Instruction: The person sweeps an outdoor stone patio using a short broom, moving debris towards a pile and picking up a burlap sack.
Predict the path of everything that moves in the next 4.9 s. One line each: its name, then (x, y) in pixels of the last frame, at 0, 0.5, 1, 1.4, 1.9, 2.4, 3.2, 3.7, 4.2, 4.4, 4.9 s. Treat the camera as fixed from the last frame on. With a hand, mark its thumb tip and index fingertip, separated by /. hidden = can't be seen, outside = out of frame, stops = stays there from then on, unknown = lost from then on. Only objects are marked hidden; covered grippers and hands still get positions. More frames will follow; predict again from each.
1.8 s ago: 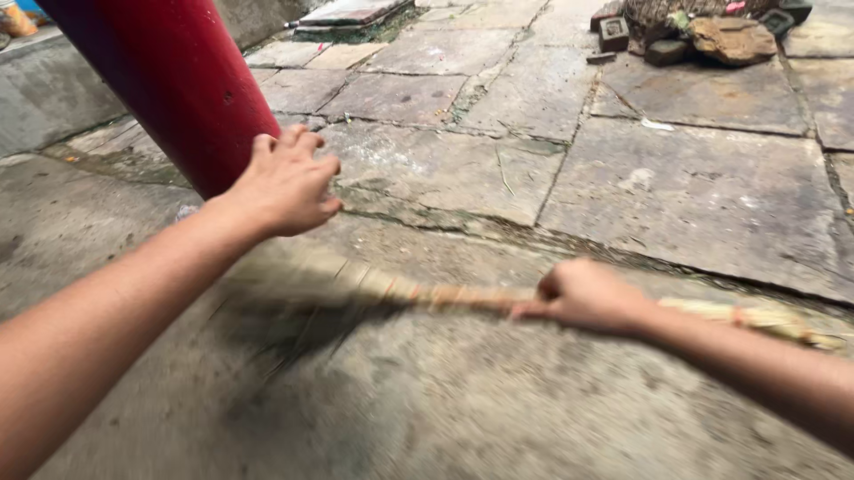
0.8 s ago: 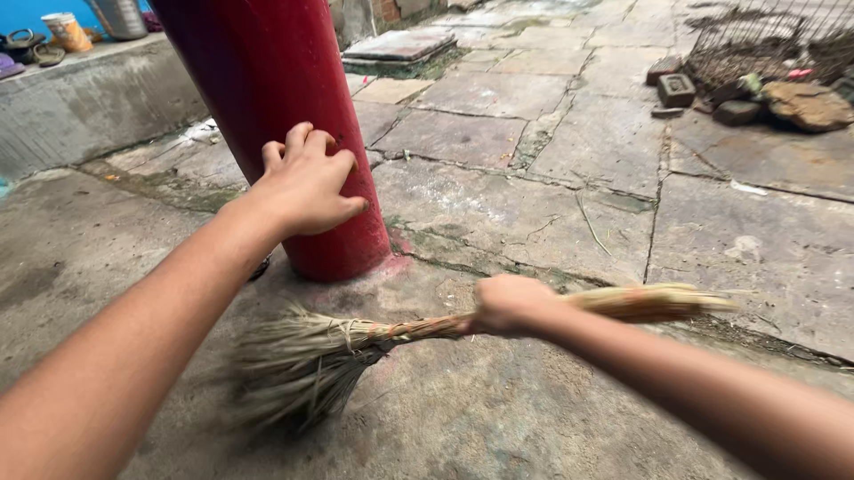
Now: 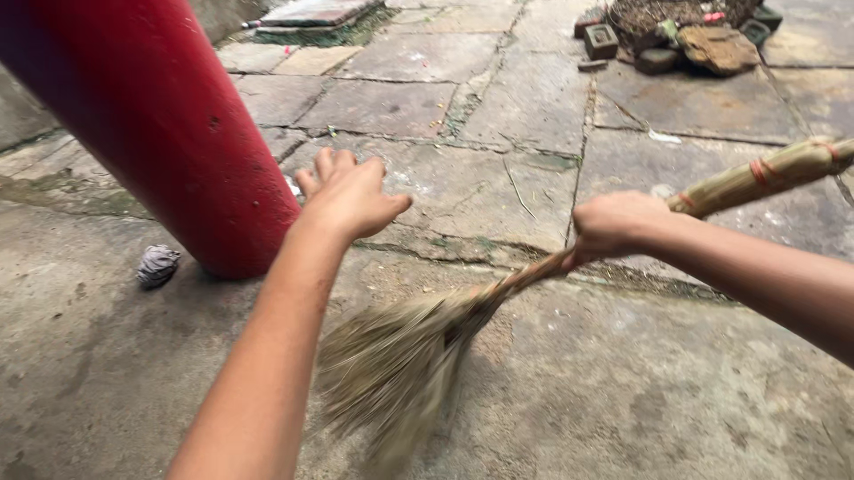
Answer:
short straw broom: (531, 275) (576, 241) (625, 236) (594, 246) (571, 201) (680, 192) (708, 225) (804, 255) (845, 200) outside outside
left hand: (404, 205)/(375, 184) (405, 211)/(377, 191) (420, 212)/(391, 188) (430, 209)/(401, 189) (440, 208)/(411, 190) (462, 211)/(441, 193) (568, 149)/(542, 131) (619, 153)/(595, 139) (645, 147)/(623, 136) (699, 152)/(674, 138) (724, 168)/(699, 152)
right hand: (564, 270)/(602, 248) (614, 239)/(667, 233) (649, 240)/(698, 235) (639, 258)/(679, 268) (590, 217)/(624, 229) (697, 210)/(749, 217) (737, 223)/(751, 224) (849, 250)/outside outside outside outside

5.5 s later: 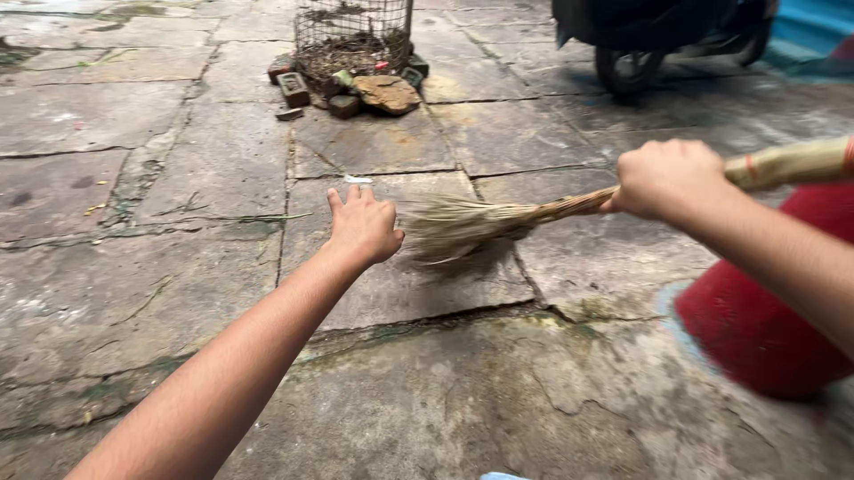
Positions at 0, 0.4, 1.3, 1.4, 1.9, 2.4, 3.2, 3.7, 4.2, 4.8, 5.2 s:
short straw broom: (587, 203) (523, 288) (682, 296) (608, 300) (585, 210) (560, 234) (491, 234) (388, 197) (318, 180) (370, 279) (190, 249)
left hand: (397, 235)/(381, 219) (374, 232)/(358, 217) (421, 217)/(402, 199) (409, 224)/(390, 206) (416, 201)/(395, 181) (405, 206)/(381, 181) (339, 201)/(319, 172) (312, 187)/(299, 194) (342, 209)/(334, 203) (360, 284)/(346, 283) (189, 263)/(182, 270)
right hand: (600, 214)/(636, 193) (536, 290)/(561, 264) (674, 288)/(674, 288) (587, 286)/(581, 286) (584, 224)/(613, 230) (573, 248)/(603, 259) (489, 239)/(491, 238) (394, 207)/(418, 207) (374, 216)/(396, 224) (474, 249)/(474, 246) (443, 242)/(446, 240)

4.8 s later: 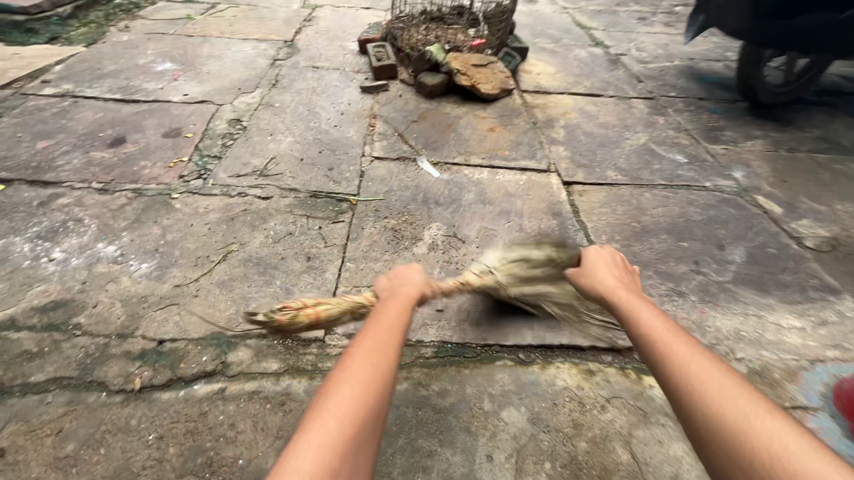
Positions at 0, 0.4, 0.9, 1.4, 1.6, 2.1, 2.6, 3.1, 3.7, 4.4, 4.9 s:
short straw broom: (443, 287) (260, 222) (345, 311) (224, 230) (251, 308) (162, 324) (17, 335) outside outside outside outside
left hand: (431, 290)/(416, 286) (257, 238)/(250, 243) (336, 308)/(315, 314) (211, 244)/(200, 256) (215, 312)/(204, 324) (114, 336)/(99, 350) outside outside outside outside outside
right hand: (577, 276)/(576, 272) (540, 262)/(542, 259) (522, 241)/(523, 237) (483, 241)/(487, 233) (469, 241)/(471, 233) (460, 240)/(464, 231) (417, 244)/(420, 233) (375, 239)/(382, 229) (394, 236)/(399, 229) (380, 246)/(386, 238) (350, 256)/(351, 247)

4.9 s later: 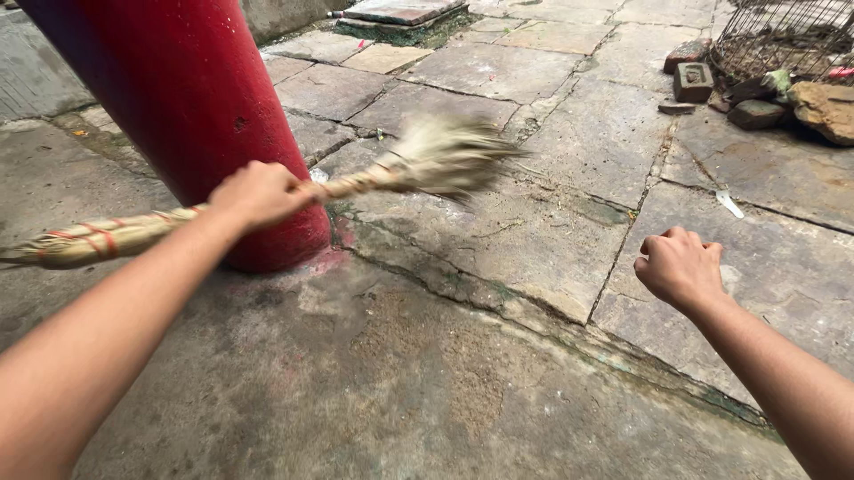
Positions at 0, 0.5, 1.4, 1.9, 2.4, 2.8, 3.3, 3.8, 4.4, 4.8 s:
short straw broom: (327, 191) (419, 222) (479, 193) (664, 267) (517, 197) (666, 212) (590, 205) (779, 144) outside outside
left hand: (315, 195)/(294, 199) (416, 230)/(394, 224) (468, 201)/(461, 201) (654, 264)/(620, 263) (510, 205)/(490, 212) (666, 207)/(626, 212) (583, 214)/(566, 215) (805, 161)/(788, 185) outside outside
right hand: (647, 261)/(646, 254) (691, 271)/(693, 262) (780, 292)/(787, 287) (733, 217)/(738, 210) (739, 222)/(740, 217) (767, 187)/(766, 175) (831, 244)/(827, 238) outside/(847, 262) outside outside

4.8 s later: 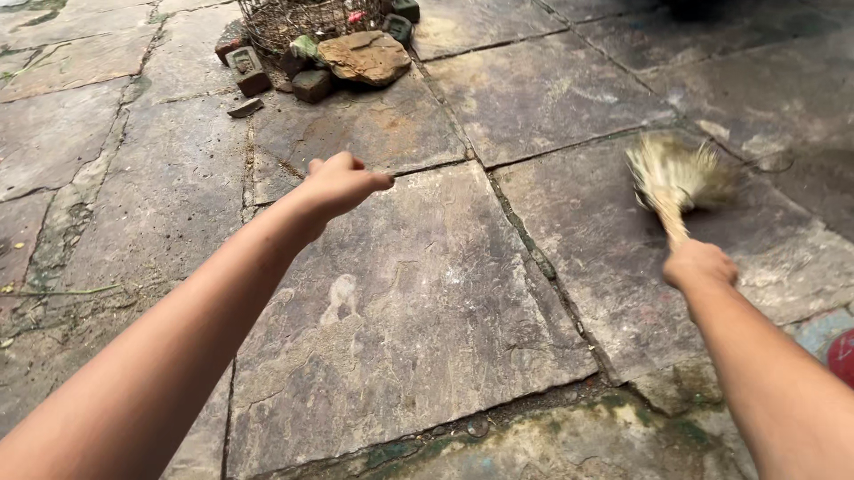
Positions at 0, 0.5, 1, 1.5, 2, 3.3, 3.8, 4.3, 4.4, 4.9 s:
short straw broom: (671, 220) (522, 174) (561, 191) (419, 180) (536, 189) (399, 185) (255, 190) (423, 208) (382, 242) (196, 178)
small white scrap of litter: (319, 199) (319, 199) (319, 199) (319, 199) (319, 199) (319, 199) (319, 199) (319, 199) (319, 199) (109, 242)
left hand: (387, 187)/(360, 176) (415, 154)/(402, 147) (277, 212)/(242, 191) (301, 139)/(274, 133) (276, 100)/(248, 83) (204, 226)/(194, 216) (227, 181)/(203, 173) (210, 161)/(189, 156) (203, 169)/(186, 161) (157, 117)/(154, 104)
right hand: (681, 264)/(693, 259) (611, 253)/(611, 241) (576, 232)/(588, 220) (513, 217)/(522, 211) (559, 209)/(581, 207) (409, 229)/(418, 216) (297, 231)/(311, 232) (447, 248)/(456, 241) (423, 278)/(429, 267) (272, 216)/(295, 210)

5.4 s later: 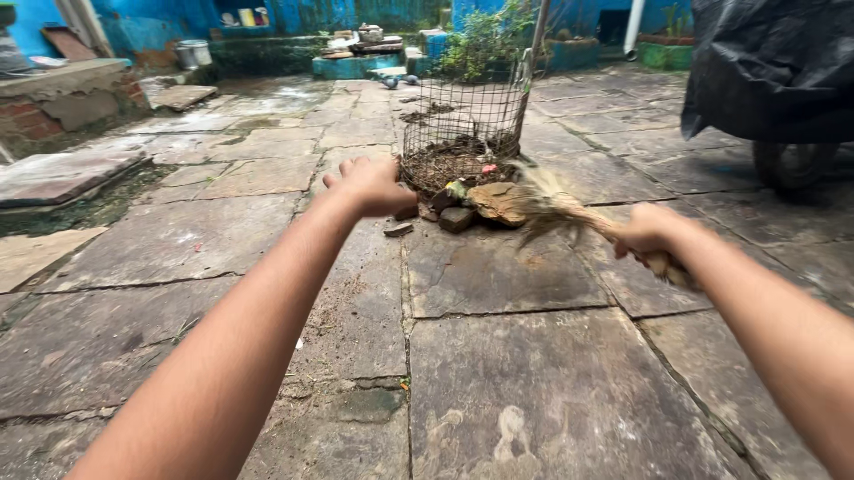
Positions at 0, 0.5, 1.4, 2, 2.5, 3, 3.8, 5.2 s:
short straw broom: (596, 223) (567, 255) (439, 282) (418, 252) (365, 365) (339, 300) (404, 382) (289, 341)
left hand: (412, 206)/(388, 192) (418, 202)/(394, 184) (325, 280)/(293, 266) (295, 306)/(262, 295) (289, 330)/(257, 318) (239, 348)/(207, 333) (252, 351)/(232, 353) (139, 370)/(101, 377)
right hand: (606, 238)/(623, 254) (557, 272)/(562, 267) (449, 314)/(449, 307) (444, 281)/(456, 283) (390, 397)/(401, 388) (398, 335)/(424, 332) (490, 342)/(510, 343) (334, 363)/(360, 359)

